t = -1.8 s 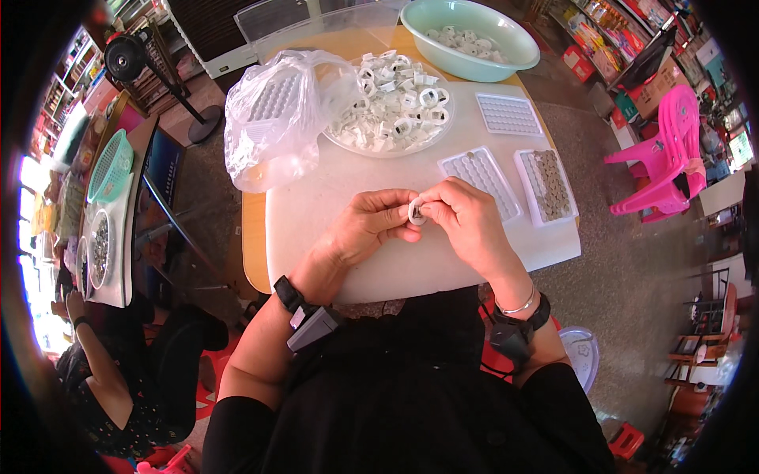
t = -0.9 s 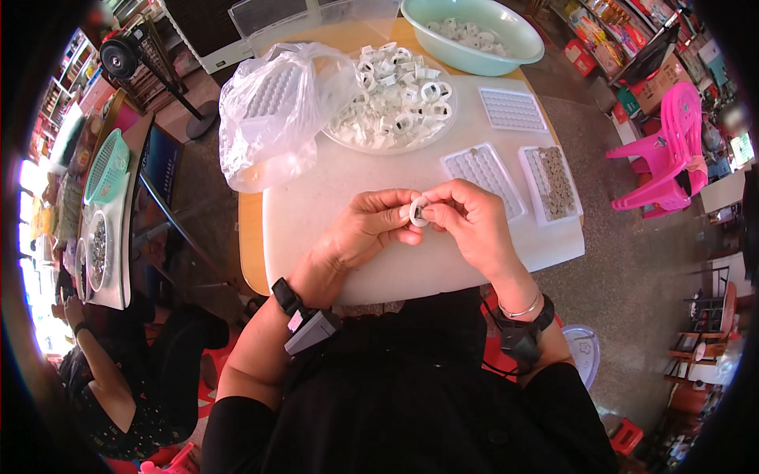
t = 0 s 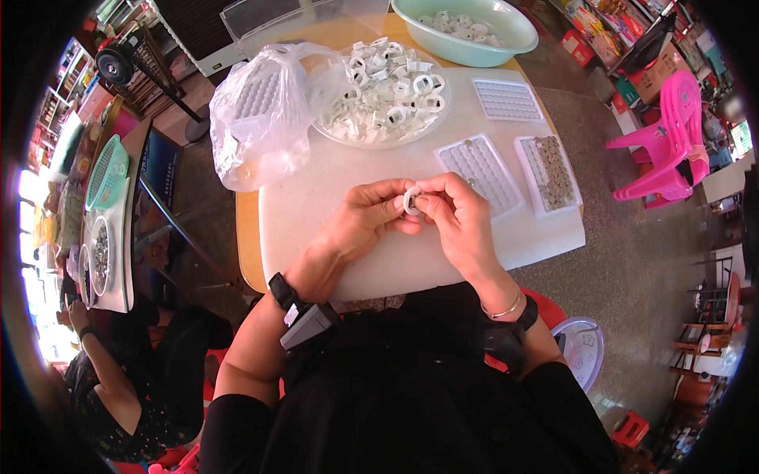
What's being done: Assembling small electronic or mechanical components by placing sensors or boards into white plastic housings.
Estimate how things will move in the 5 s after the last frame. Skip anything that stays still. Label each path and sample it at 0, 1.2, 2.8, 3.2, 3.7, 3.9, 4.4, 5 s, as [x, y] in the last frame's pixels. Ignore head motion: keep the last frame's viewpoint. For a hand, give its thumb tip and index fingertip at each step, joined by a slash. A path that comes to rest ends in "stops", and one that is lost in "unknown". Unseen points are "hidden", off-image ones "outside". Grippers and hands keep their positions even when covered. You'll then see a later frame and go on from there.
round white plastic housing: [412, 200] [413, 205] [413, 196] [414, 203] [406, 205] [406, 200] [404, 184] [409, 187]
left hand: [403, 196]/[421, 191] [404, 201]/[418, 196] [399, 190]/[412, 188] [400, 195]/[415, 192] [391, 185]/[407, 207] [390, 180]/[415, 194] [387, 185]/[411, 172] [394, 183]/[414, 179]
right hand: [422, 195]/[419, 188] [418, 200]/[421, 197] [420, 206]/[425, 188] [416, 216]/[422, 207] [424, 197]/[423, 189] [421, 199]/[421, 199] [420, 183]/[419, 186] [397, 133]/[399, 128]

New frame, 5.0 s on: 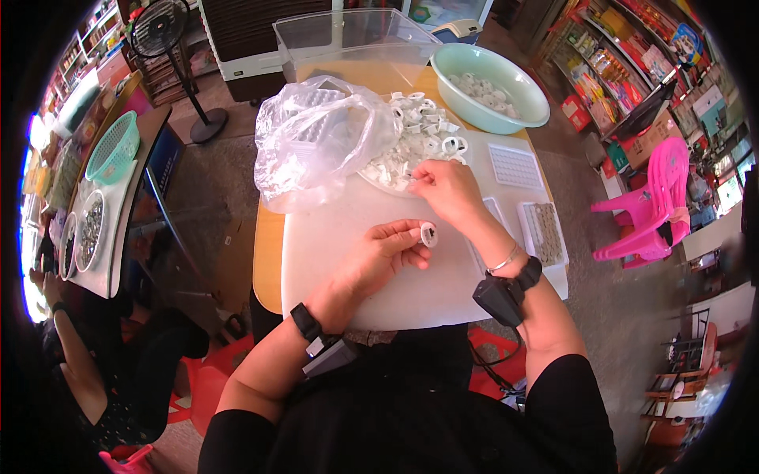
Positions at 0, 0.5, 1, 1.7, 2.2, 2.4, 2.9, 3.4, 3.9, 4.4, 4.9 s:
round white plastic housing: [428, 235] [424, 228] [428, 233] [432, 245] [431, 245] [433, 245] [433, 247] [437, 242] [429, 241] [428, 242] [496, 123]
small white plastic cover: [412, 180] [435, 183] [437, 238] [436, 246] [437, 246] [438, 246] [436, 247] [437, 242] [431, 240] [429, 241] hidden
left hand: [417, 230]/[432, 229] [411, 227]/[427, 222] [413, 229]/[433, 220] [419, 239]/[436, 231] [419, 240]/[437, 231] [420, 241]/[439, 232] [422, 243]/[440, 234] [421, 236]/[435, 229] [421, 242]/[430, 232] [424, 244]/[428, 236] [418, 238]/[425, 230]
right hand: [421, 185]/[422, 180] [443, 184]/[442, 183] [450, 243]/[445, 231] [446, 251]/[444, 245] unknown

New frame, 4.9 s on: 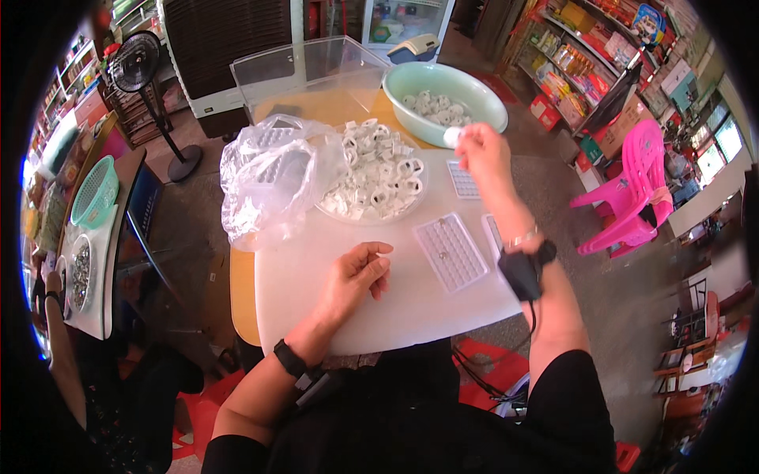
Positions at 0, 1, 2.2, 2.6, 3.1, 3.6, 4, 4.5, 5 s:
silver button cell battery: [444, 220] [444, 220] [444, 220] [444, 220] [444, 220] [440, 225] [437, 229] [410, 260] [397, 264]
left hand: [384, 260]/[391, 252] [373, 245]/[393, 247] [381, 263]/[403, 258] [379, 263]/[401, 256] [365, 256]/[386, 251] [370, 251]/[390, 251] [375, 255]/[394, 251] stops
right hand: [463, 138]/[461, 137] [394, 247]/[386, 240] [410, 267]/[409, 263] [410, 267]/[408, 265] [428, 259]/[426, 258] [448, 217]/[448, 216] [442, 230]/[441, 231] [416, 258]/[411, 253] [408, 268]/[401, 256]

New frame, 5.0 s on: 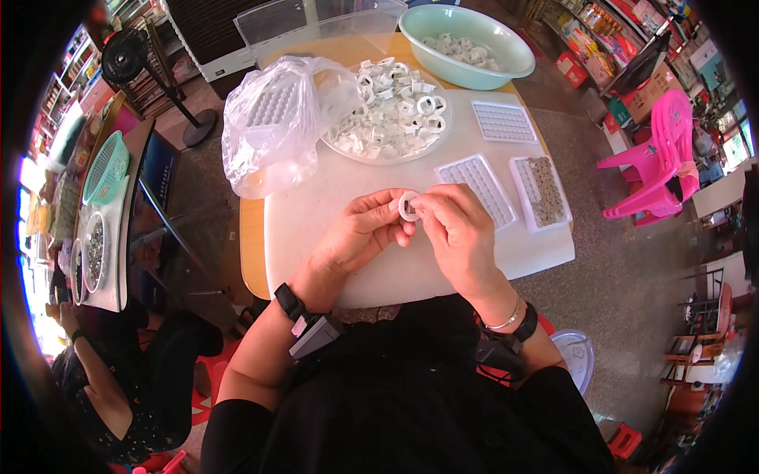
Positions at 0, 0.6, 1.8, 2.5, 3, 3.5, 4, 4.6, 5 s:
silver button cell battery: hidden hidden [465, 197] [459, 190] [417, 210] [418, 215] hidden hidden hidden
left hand: [395, 201]/[416, 198] [399, 208]/[420, 208] [396, 205]/[415, 202] [397, 205]/[416, 203] [397, 204]/[417, 201] [406, 211]/[425, 205] stops
right hand: [426, 213]/[418, 199] [423, 217]/[425, 213] [472, 199]/[472, 195] [463, 195]/[463, 189] [428, 214]/[428, 205] [428, 217]/[428, 210] [428, 217]/[425, 204] stops

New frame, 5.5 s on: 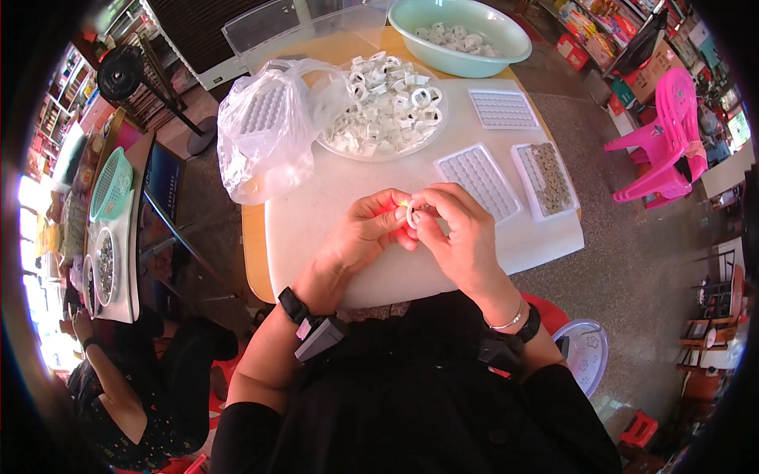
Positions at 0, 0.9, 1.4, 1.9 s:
round white plastic housing: [413, 214] [410, 211] [406, 216] [409, 193]
left hand: [400, 207]/[415, 206] [401, 203]/[415, 203] [391, 198]/[413, 217] [390, 193]/[414, 183]
right hand: [422, 215]/[418, 199] [416, 222]/[421, 214] [421, 207]/[421, 198] [424, 191]/[424, 196]

